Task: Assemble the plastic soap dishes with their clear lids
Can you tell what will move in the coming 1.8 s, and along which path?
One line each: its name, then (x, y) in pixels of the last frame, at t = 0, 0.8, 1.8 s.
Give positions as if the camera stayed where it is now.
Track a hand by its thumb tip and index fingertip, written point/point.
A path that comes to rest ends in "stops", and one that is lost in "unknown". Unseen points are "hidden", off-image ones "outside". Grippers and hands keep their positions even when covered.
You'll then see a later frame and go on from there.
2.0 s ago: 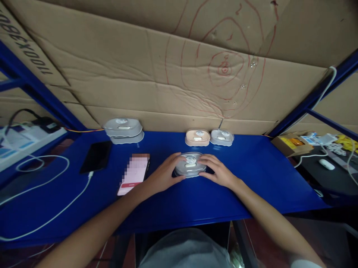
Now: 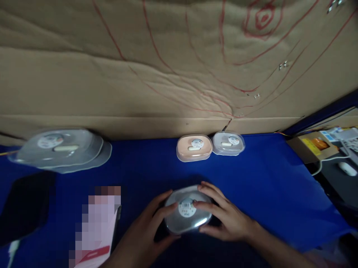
left hand: (173, 230)/(178, 208) (176, 227)/(180, 207) (183, 237)/(186, 205)

